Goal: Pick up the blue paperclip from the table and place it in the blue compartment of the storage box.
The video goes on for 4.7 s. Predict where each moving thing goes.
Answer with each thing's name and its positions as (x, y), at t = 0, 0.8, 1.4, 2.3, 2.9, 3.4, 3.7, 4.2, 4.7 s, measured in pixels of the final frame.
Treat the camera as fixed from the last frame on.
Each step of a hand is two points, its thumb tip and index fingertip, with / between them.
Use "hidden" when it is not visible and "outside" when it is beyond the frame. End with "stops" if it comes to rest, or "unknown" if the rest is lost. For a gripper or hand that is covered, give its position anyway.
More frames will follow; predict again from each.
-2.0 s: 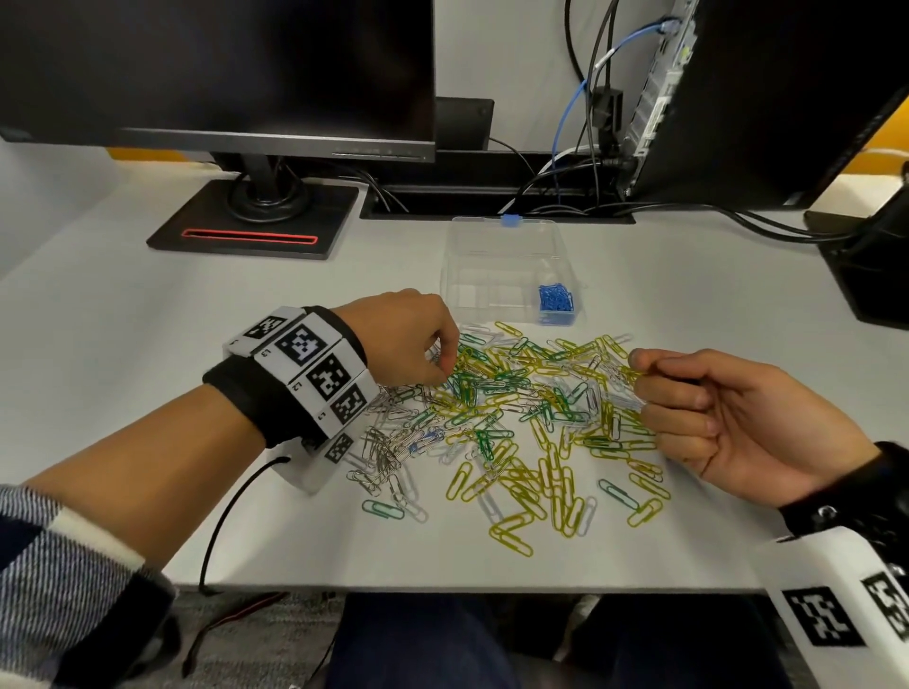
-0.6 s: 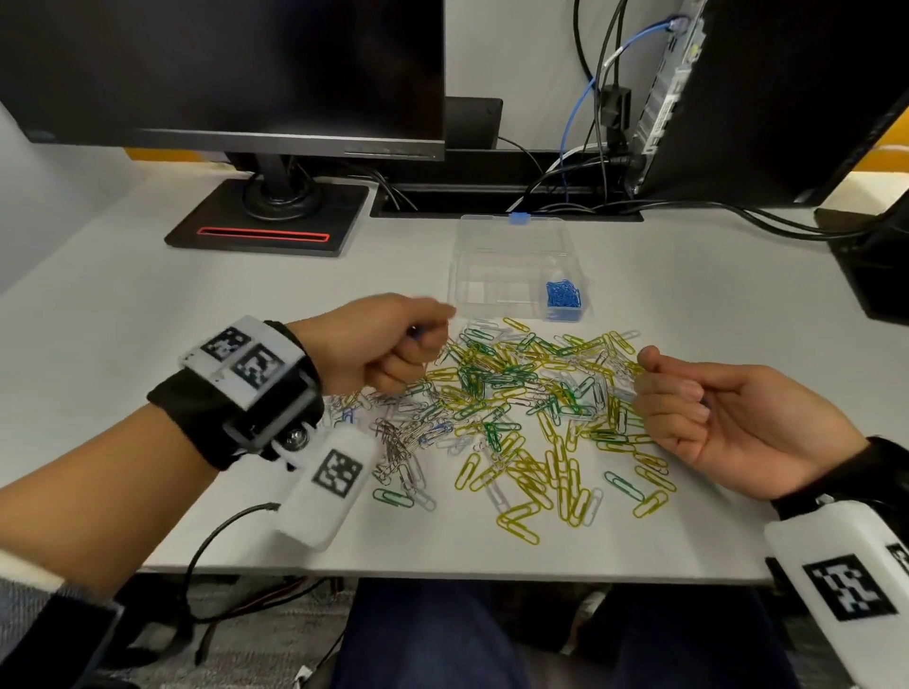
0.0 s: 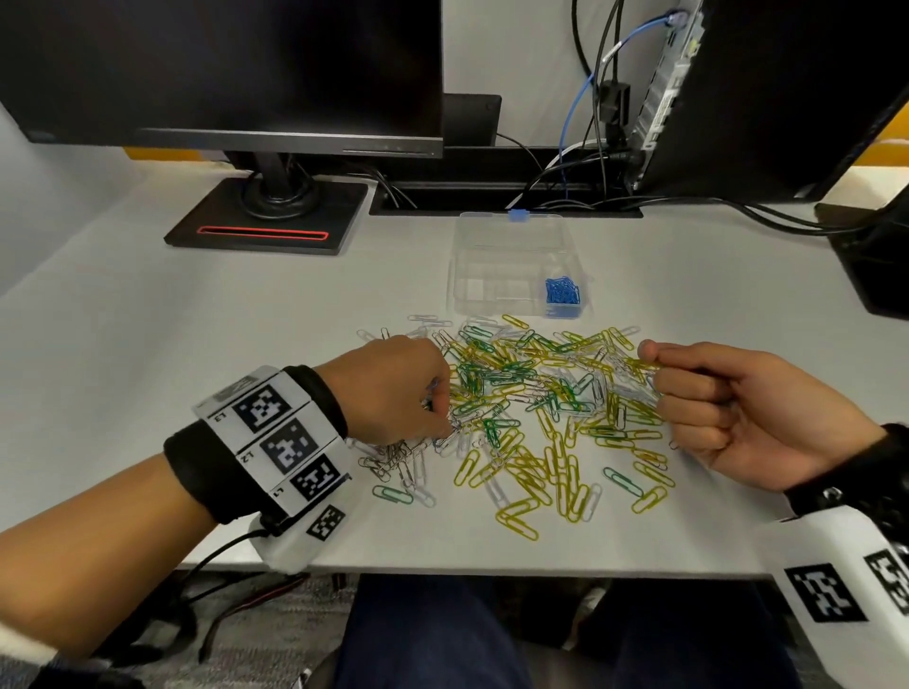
bunch of blue paperclips: (429, 401) hidden hidden (448, 368) (387, 373) (343, 377) (346, 382) (351, 379) (359, 300)
blue paperclip: hidden hidden (456, 416) (496, 400) (657, 351) hidden hidden hidden hidden
left hand: (458, 421)/(441, 416) (470, 419)/(445, 414) (451, 409)/(435, 418) (488, 393)/(480, 406) (369, 371)/(354, 372) (363, 414)/(362, 405) (366, 403)/(361, 407) (380, 412)/(366, 408) (377, 290)/(357, 297)
right hand: (659, 353)/(656, 352) (677, 342)/(673, 342) (676, 343)/(681, 348) (501, 374)/(503, 396) (627, 343)/(660, 356) (618, 347)/(601, 347) (638, 340)/(612, 335) (649, 329)/(641, 332) (720, 321)/(712, 297)

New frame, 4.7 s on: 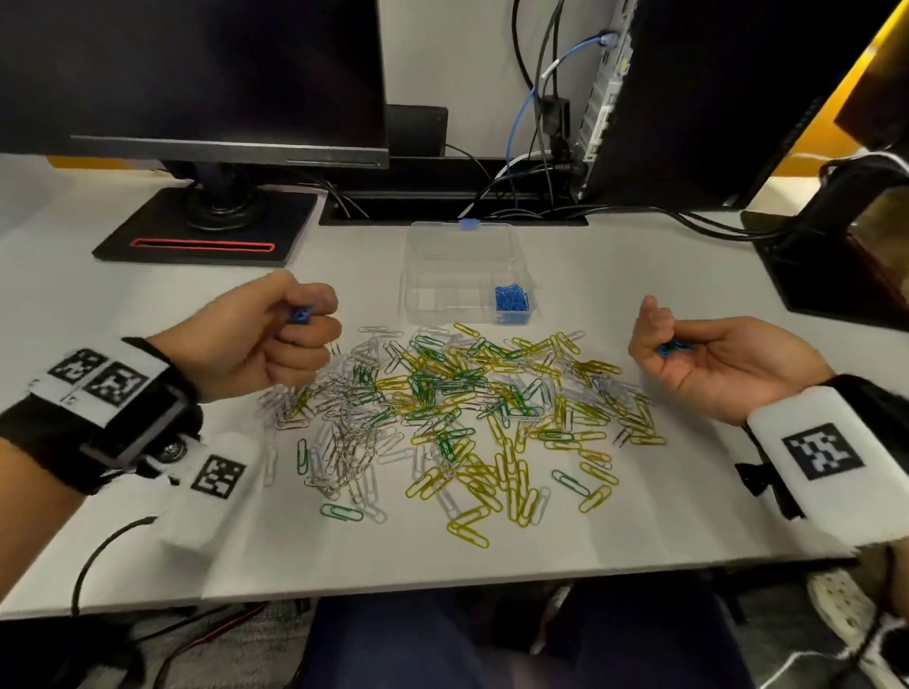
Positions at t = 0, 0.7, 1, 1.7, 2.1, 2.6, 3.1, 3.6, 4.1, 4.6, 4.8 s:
bunch of blue paperclips: (301, 314) hidden hidden (264, 280) (247, 275) (240, 266) (257, 305) (257, 298) stops
small bunch of blue paperclips: (672, 347) hidden hidden hidden hidden (687, 326) (586, 264) (520, 271) (510, 298) stops
left hand: (320, 303)/(299, 311) (351, 294)/(333, 343) (348, 302)/(323, 361) (298, 235)/(305, 289) (276, 225)/(292, 276) (258, 220)/(273, 263) (282, 255)/(288, 298) (286, 247)/(291, 292) stops
right hand: (654, 324)/(646, 302) (596, 372)/(606, 380) (603, 377)/(607, 377) (594, 384)/(612, 394) (618, 357)/(643, 368) (636, 310)/(655, 322) (560, 258)/(555, 242) (506, 254)/(487, 247) (524, 253)/(495, 241) (511, 299)/(521, 300) (514, 297)/(522, 294)

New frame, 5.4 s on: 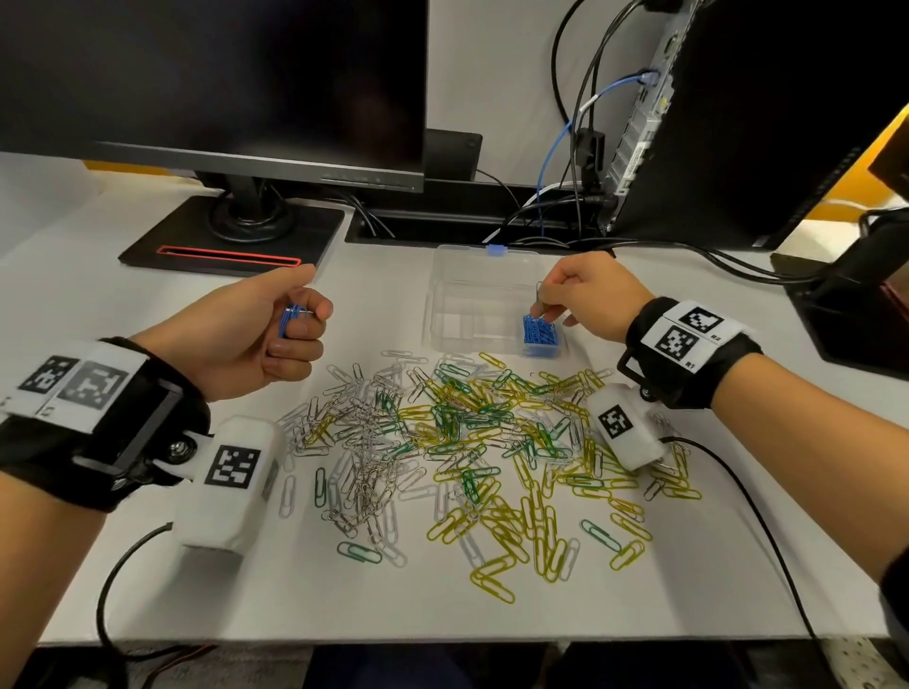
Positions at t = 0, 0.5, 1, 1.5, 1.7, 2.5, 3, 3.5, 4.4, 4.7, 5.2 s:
bunch of blue paperclips: (290, 320) (289, 318) (288, 319) (292, 323) (295, 325) (359, 356) (411, 353) (531, 301) (542, 326) stops
silver paperclip: (540, 294) (535, 288) (536, 296) (538, 296) (505, 301) (493, 335) stops
left hand: (322, 268)/(328, 317) (321, 267)/(327, 316) (320, 268)/(328, 316) (322, 282)/(330, 319) (317, 297)/(331, 319) (371, 343)/(418, 327) (427, 334)/(451, 334) (545, 277)/(574, 294) (559, 280)/(565, 286) (555, 276)/(560, 283) (539, 271)/(569, 268)
right hand: (546, 291)/(542, 304) (540, 284)/(537, 299) (543, 292)/(538, 307) (543, 291)/(543, 299) (513, 294)/(509, 298) (621, 371)/(605, 389) (707, 503)/(645, 499) (676, 475)/(651, 495) (708, 469)/(661, 483) (719, 471)/(659, 481) (741, 481)/(662, 483)

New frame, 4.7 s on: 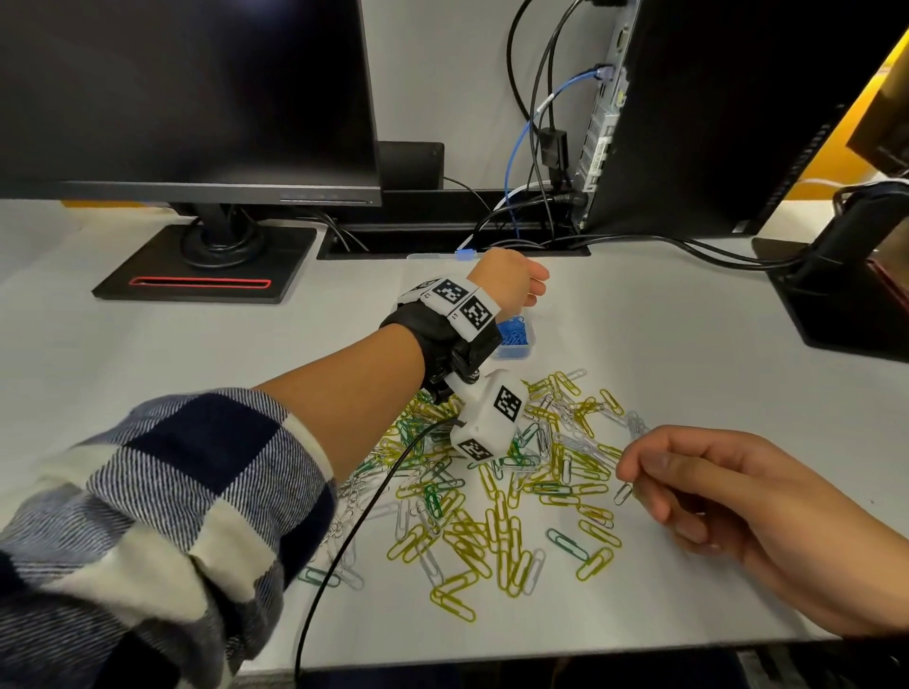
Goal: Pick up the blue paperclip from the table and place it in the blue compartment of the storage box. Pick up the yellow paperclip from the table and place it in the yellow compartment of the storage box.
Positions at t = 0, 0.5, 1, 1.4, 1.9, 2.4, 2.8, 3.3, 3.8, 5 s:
bunch of yellow paperclips: hidden hidden hidden hidden hidden hidden hidden hidden (395, 387) (385, 362)
small bunch of yellow paperclips: hidden hidden hidden hidden hidden hidden hidden hidden (576, 346) (458, 384)
left hand: (519, 280)/(528, 286) (503, 275)/(535, 270) (506, 300)/(504, 305) (418, 283)/(439, 298) (354, 424)/(379, 424) (377, 421)/(387, 405) (387, 423)/(378, 411) (394, 381)/(393, 374) (376, 377)/(395, 391) (384, 348)/(369, 355)
right hand: (651, 478)/(611, 488) (669, 489)/(614, 490) (681, 486)/(621, 485) (703, 464)/(640, 464) (631, 518)/(606, 526) (592, 536)/(577, 544) (549, 472)/(550, 496) (566, 382)/(594, 379) (578, 352)/(587, 359) (432, 405)/(443, 409)

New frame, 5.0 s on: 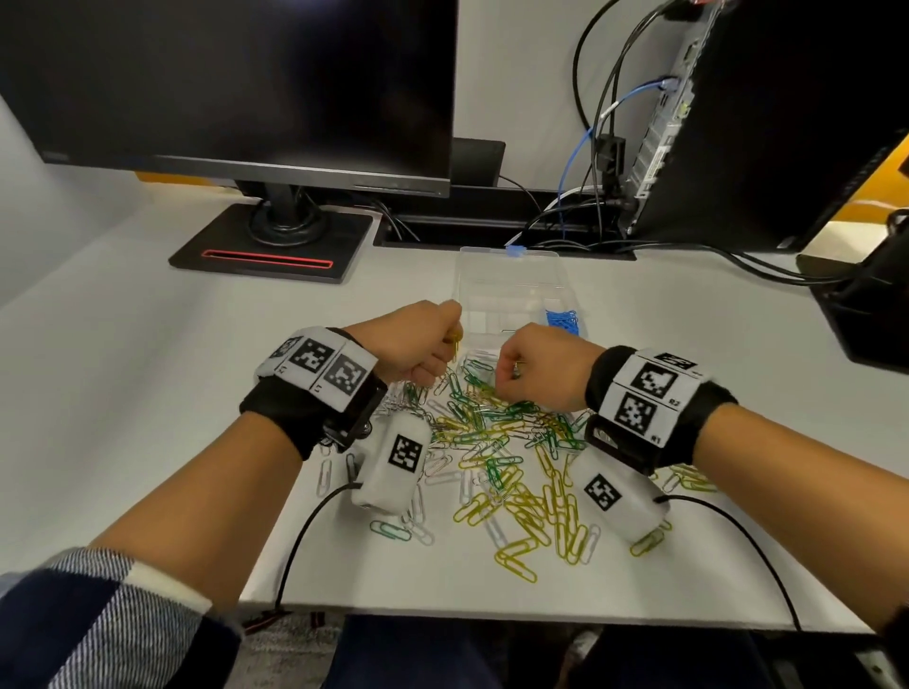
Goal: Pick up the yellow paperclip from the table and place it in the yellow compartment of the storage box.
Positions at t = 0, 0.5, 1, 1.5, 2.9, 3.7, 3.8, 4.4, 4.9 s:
bunch of yellow paperclips: (454, 341) (446, 333) (451, 331) (457, 328) (492, 360) (495, 353) (496, 353) (498, 347) (464, 331)
small bunch of yellow paperclips: (516, 369) (516, 366) (516, 362) (516, 358) (650, 354) (645, 386) (654, 388) hidden hidden
left hand: (452, 329)/(444, 333) (451, 316)/(440, 321) (448, 315)/(429, 314) (466, 309)/(462, 325) (505, 391)/(498, 383) (523, 390)/(509, 386) (522, 395)/(509, 390) (515, 356)/(497, 372) (479, 327)/(473, 333)
right hand: (490, 387)/(498, 391) (523, 367)/(532, 376) (528, 363)/(535, 376) (492, 382)/(493, 383) (619, 348)/(633, 353) (649, 384)/(620, 375) (656, 386)/(636, 373) (661, 401)/(661, 382) (648, 381)/(655, 393)

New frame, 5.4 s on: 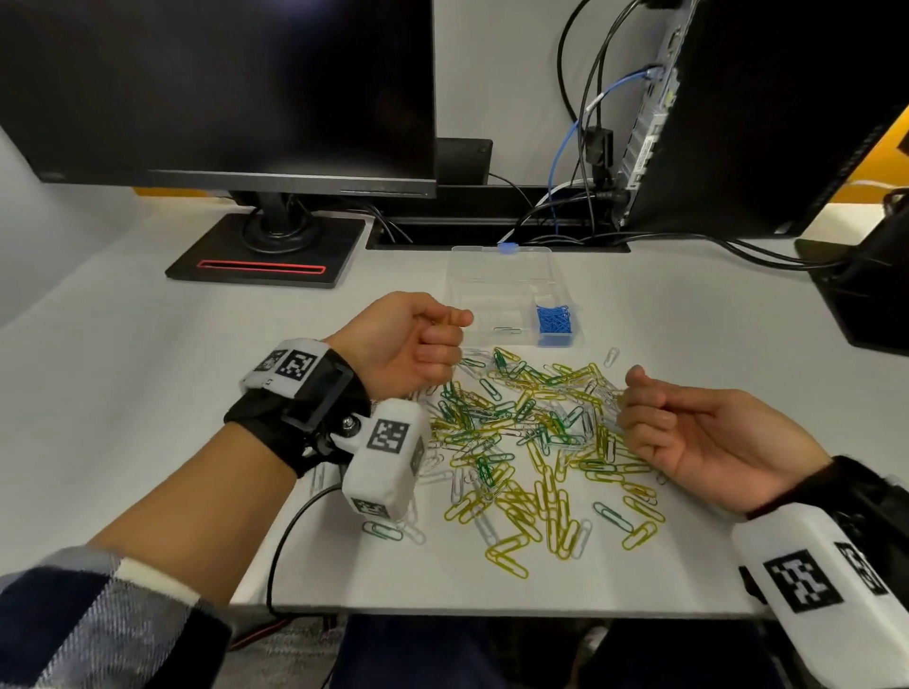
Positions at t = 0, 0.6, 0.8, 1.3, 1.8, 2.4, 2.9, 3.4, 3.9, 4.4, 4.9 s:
bunch of yellow paperclips: hidden hidden hidden hidden (440, 387) (433, 364) (426, 341) (440, 362) (447, 366) hidden hidden
small bunch of yellow paperclips: hidden (599, 400) (539, 380) (502, 365) (502, 367) (563, 352) (571, 370) (579, 386) hidden hidden hidden
left hand: (451, 315)/(463, 322) (439, 416)/(437, 402) (438, 410)/(438, 405) (445, 411)/(445, 405) (449, 418)/(449, 410) (443, 377)/(424, 395) (436, 334)/(429, 328) (465, 375)/(465, 396) (457, 320)/(476, 372) (461, 345)/(452, 378) (449, 406)/(457, 398)
right hand: (646, 390)/(635, 372) (556, 419)/(557, 427) (508, 398)/(508, 401) (487, 392)/(490, 388) (485, 396)/(495, 384) (543, 346)/(563, 348) (547, 340)/(554, 340) (550, 406)/(546, 411) (539, 412)/(552, 422) (540, 412)/(544, 418) (611, 384)/(611, 388)

